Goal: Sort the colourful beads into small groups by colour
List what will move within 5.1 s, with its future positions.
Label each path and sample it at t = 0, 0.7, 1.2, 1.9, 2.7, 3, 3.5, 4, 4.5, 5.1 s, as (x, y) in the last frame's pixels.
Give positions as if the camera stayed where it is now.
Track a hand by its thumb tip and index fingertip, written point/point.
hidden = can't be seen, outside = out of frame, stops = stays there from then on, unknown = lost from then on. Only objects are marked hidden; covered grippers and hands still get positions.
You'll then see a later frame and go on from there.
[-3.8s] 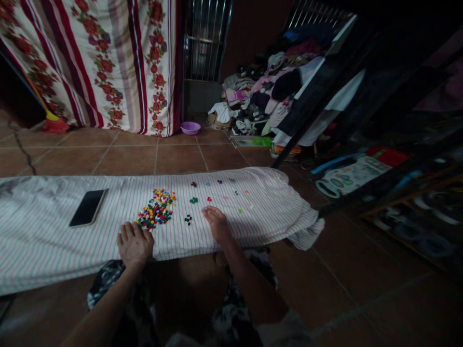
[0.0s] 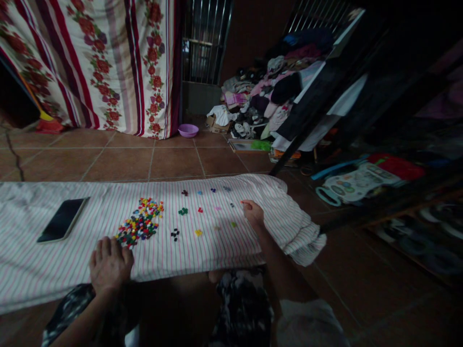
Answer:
orange bead: hidden hidden hidden (158, 219) (221, 207) (242, 206) (243, 204) (242, 203) hidden hidden
right hand: (246, 205)/(242, 203) (179, 232)/(174, 230) (159, 232)/(153, 228) (160, 223)/(156, 222) (221, 210)/(217, 206) (245, 209)/(240, 205) (244, 207)/(240, 203) (246, 206)/(241, 203) (238, 208)/(233, 205) (185, 219)/(178, 216)

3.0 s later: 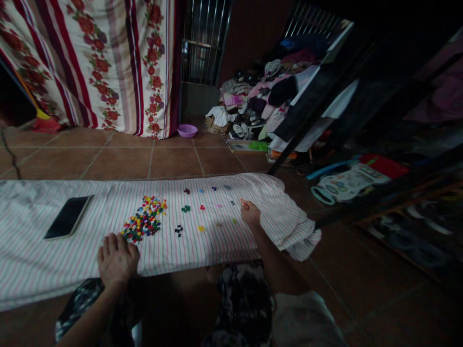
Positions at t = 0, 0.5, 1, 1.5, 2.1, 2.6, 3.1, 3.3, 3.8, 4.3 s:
orange bead: hidden hidden hidden hidden hidden hidden (165, 204) (165, 204) (184, 202) (230, 201)
right hand: (245, 207)/(241, 203) (245, 204)/(240, 201) (246, 204)/(242, 201) (239, 205)/(234, 203) (188, 216)/(182, 213) (171, 209)/(167, 207) (169, 206)/(166, 206) (169, 206)/(167, 206) (186, 205)/(182, 202) (230, 203)/(227, 201)

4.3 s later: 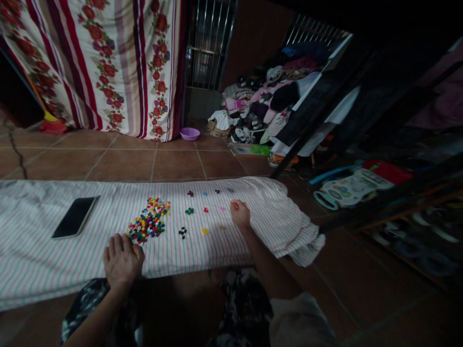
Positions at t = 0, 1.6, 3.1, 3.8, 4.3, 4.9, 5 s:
yellow bead: hidden hidden hidden hidden (158, 215) (173, 215) (187, 215)

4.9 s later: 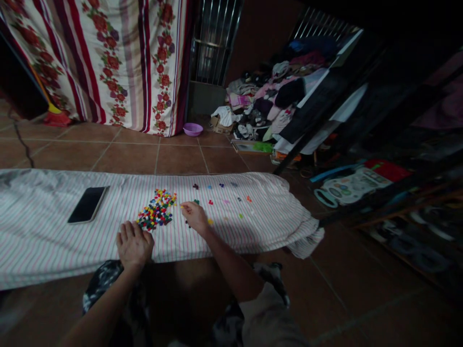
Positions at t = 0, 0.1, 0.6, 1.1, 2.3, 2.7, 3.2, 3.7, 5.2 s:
yellow bead: (181, 206) (194, 206) (211, 217) (210, 219) hidden hidden hidden hidden hidden
right hand: (184, 210)/(180, 207) (195, 208)/(191, 206) (215, 218)/(210, 217) (215, 219)/(208, 217) (165, 215)/(162, 215) (163, 214)/(159, 211) (159, 212)/(156, 212) (167, 211)/(161, 209) (169, 211)/(164, 211)

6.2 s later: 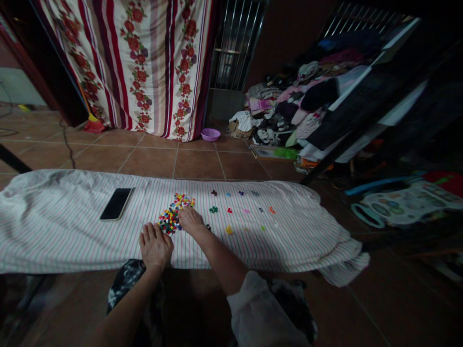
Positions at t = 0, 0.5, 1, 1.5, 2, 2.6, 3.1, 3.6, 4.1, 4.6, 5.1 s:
white bead: hidden hidden (181, 207) (228, 208) (273, 224) (279, 225) hidden hidden hidden hidden hidden
right hand: (182, 217)/(179, 218) (182, 218)/(179, 217) (182, 214)/(180, 212) (232, 211)/(227, 207) (277, 227)/(271, 224) (284, 231)/(277, 224) (248, 218)/(240, 214) (197, 213)/(190, 212) (194, 204)/(189, 205) stops

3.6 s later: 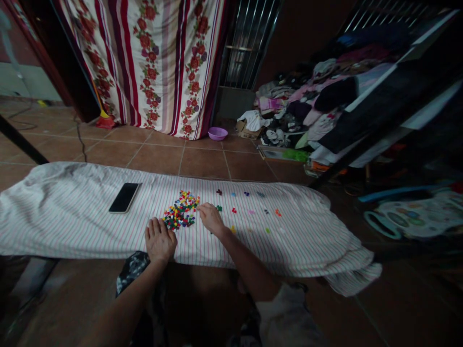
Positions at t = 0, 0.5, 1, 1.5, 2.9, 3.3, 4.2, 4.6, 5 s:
pink bead: hidden hidden hidden (192, 200) (208, 199) (251, 204) (251, 210) (252, 211) hidden
right hand: (201, 211)/(194, 210) (198, 202)/(194, 203) (197, 201)/(193, 201) (196, 204)/(193, 203) (211, 202)/(206, 199) (251, 207)/(247, 204) (256, 215)/(248, 209) (258, 215)/(250, 210) (235, 203)/(230, 200)

